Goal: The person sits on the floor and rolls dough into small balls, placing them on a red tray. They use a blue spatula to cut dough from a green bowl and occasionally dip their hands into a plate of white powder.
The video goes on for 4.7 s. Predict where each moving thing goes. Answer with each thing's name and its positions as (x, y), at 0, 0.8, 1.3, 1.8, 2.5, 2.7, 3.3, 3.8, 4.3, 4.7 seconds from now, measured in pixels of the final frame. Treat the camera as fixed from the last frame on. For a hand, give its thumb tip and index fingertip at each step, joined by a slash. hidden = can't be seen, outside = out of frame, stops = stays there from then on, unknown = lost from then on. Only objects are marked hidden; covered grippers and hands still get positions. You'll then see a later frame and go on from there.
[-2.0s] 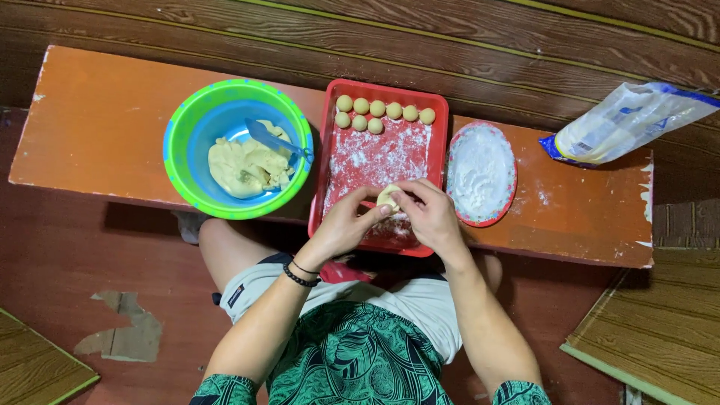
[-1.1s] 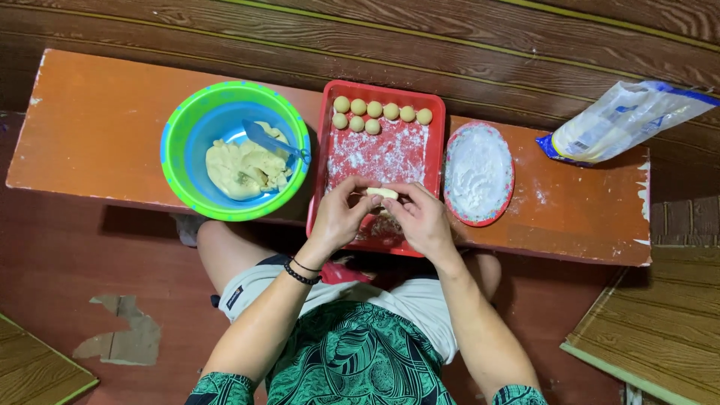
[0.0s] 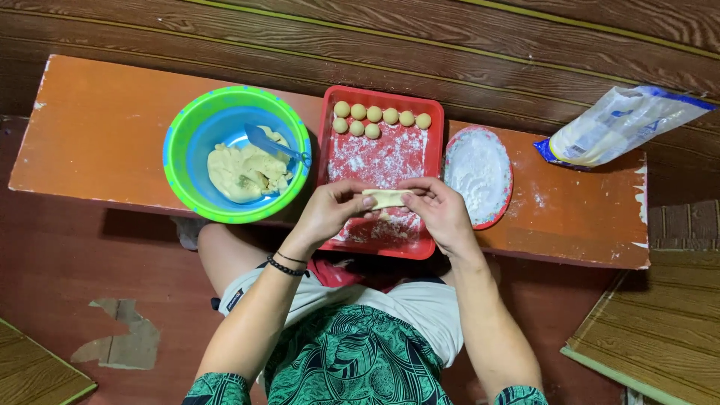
small piece of pale yellow dough: (387, 198) (392, 181) (379, 195) (380, 196) (383, 183) (385, 190) stops
left hand: (372, 197)/(374, 185) (375, 206)/(379, 175) (380, 198)/(377, 190) (377, 199)/(374, 186) (372, 191)/(371, 168) (374, 194)/(374, 166) (388, 200)/(381, 181) (387, 207)/(381, 185) (388, 200)/(385, 179) (385, 190)/(380, 179)
right hand: (402, 197)/(401, 181) (392, 193)/(400, 171) (383, 208)/(383, 187) (391, 200)/(391, 184) (395, 196)/(401, 175) (392, 195)/(394, 174) (395, 197)/(398, 184) (387, 209)/(388, 185) (385, 206)/(387, 181) (383, 205)/(389, 182)

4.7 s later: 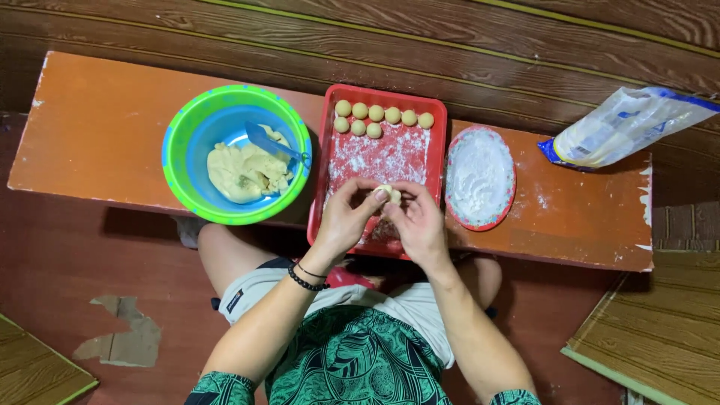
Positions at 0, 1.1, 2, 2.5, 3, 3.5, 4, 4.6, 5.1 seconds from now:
small piece of pale yellow dough: (388, 194) (391, 201) (384, 201) (383, 201) (386, 178) (385, 196) (387, 203) (388, 199) (383, 178)
left hand: (387, 193)/(382, 182) (386, 201)/(385, 187) (382, 205)/(382, 192) (368, 206)/(370, 183) (380, 191)/(374, 165) (386, 205)/(382, 180) (381, 206)/(379, 185) (369, 203)/(369, 185) (376, 191)/(369, 165)
right hand: (385, 208)/(391, 185) (400, 204)/(398, 189) (393, 210)/(394, 189) (410, 199)/(407, 183) (396, 214)/(412, 174) (387, 208)/(390, 183) (381, 211)/(387, 189) (404, 200)/(404, 185) (397, 209)/(413, 172)

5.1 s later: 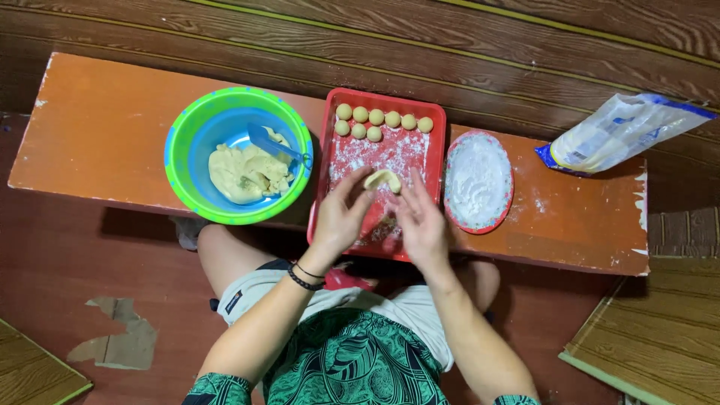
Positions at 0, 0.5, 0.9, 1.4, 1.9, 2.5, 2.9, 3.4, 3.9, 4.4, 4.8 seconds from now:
small piece of pale yellow dough: (384, 179) (380, 191) (383, 195) (386, 198) (382, 178) (387, 197) (393, 201) (389, 199) (386, 181) (390, 194) (394, 198)
left hand: (376, 191)/(369, 166) (381, 197)/(374, 170) (380, 201)/(378, 185) (371, 200)/(369, 180) (387, 195)/(373, 167) (385, 207)/(382, 188) (380, 199)/(379, 187) (381, 203)/(379, 184) (372, 188)/(366, 164) (387, 201)/(385, 177) (385, 197)/(383, 183)
right hand: (397, 209)/(413, 173) (392, 207)/(402, 175) (393, 199)/(392, 184) (406, 202)/(401, 187) (391, 211)/(404, 171) (392, 205)/(392, 188) (386, 211)/(390, 191) (404, 200)/(404, 186) (411, 197)/(414, 175) (391, 205)/(396, 180) (389, 205)/(391, 189)

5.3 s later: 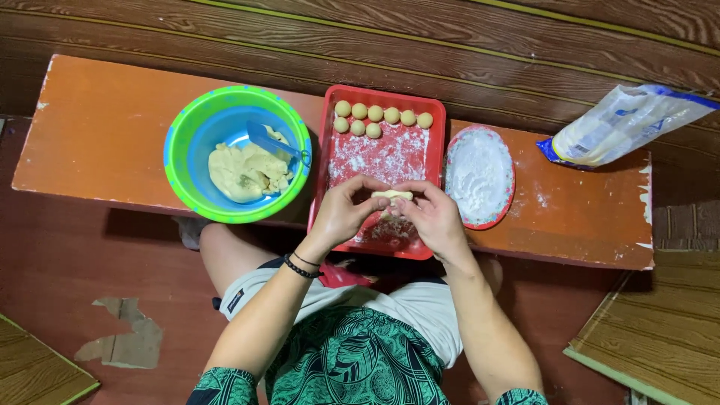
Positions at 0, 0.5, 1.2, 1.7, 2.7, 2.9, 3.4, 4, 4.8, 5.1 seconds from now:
small piece of pale yellow dough: (391, 196) (394, 197) (383, 176) (390, 196) (387, 185) (380, 176) (387, 191) (391, 199) stops
left hand: (390, 204)/(387, 186) (385, 201)/(381, 177) (387, 193)/(373, 165) (390, 197)/(387, 183) (373, 188)/(367, 169) (380, 191)/(368, 163) (385, 194)/(386, 176) (389, 206)/(388, 185) (379, 201)/(379, 182) (375, 201)/(375, 182)
right hand: (396, 203)/(397, 186) (410, 198)/(410, 180) (390, 216)/(411, 169) (386, 206)/(391, 187) (416, 194)/(414, 170) (390, 217)/(414, 167) (386, 202)/(390, 181) (395, 201)/(395, 186) (398, 201)/(399, 185) (406, 196)/(407, 177)

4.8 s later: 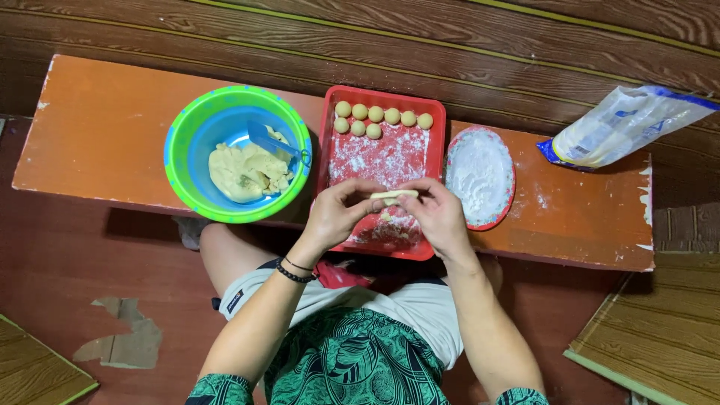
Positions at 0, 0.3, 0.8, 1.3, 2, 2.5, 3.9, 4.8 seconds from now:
small piece of pale yellow dough: (394, 196) (393, 195) (393, 176) (395, 178) (387, 192) (387, 194) (384, 168) (388, 175)
left hand: (381, 199)/(380, 180) (376, 199)/(377, 180) (379, 187)/(373, 160) (379, 192)/(374, 166) (386, 196)/(384, 178) (379, 195)/(374, 178) (383, 175)/(375, 158) (381, 182)/(374, 160)
right hand: (399, 199)/(400, 183) (407, 194)/(408, 175) (406, 190)/(413, 165) (410, 192)/(436, 160) (386, 202)/(393, 182) (399, 196)/(397, 181) (387, 200)/(394, 168) (394, 183)/(396, 163)

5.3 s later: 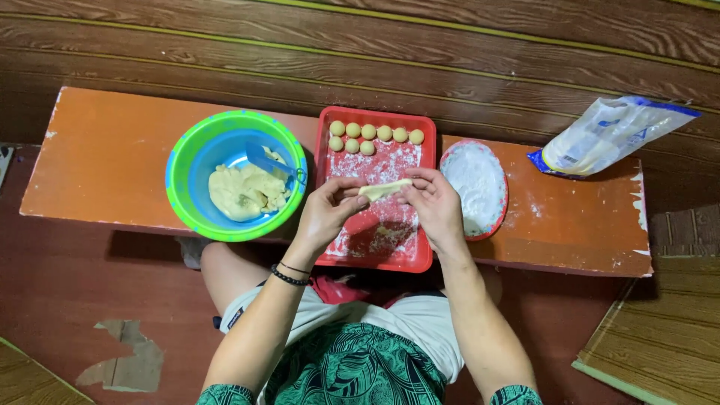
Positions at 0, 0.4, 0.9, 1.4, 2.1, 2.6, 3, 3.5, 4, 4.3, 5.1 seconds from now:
small piece of pale yellow dough: (384, 189) (367, 190) (372, 185) (369, 195) (369, 191) (369, 195) (368, 179) (373, 202) (383, 207) (382, 206) (367, 190)
left hand: (367, 201)/(361, 182) (374, 197)/(363, 174) (372, 192)/(368, 170) (371, 201)/(362, 183) (365, 194)/(361, 180) (357, 197)/(355, 181) (372, 195)/(359, 171) (371, 206)/(367, 175) (376, 213)/(378, 198) (369, 215)/(370, 197) (366, 200)/(362, 180)
right hand: (404, 195)/(406, 175) (389, 213)/(395, 180) (377, 196)/(379, 181) (379, 203)/(376, 187) (380, 198)/(379, 184) (390, 202)/(388, 188) (374, 219)/(388, 176) (372, 213)/(379, 195) (389, 215)/(390, 195) (398, 206)/(395, 191) (390, 216)/(400, 178)

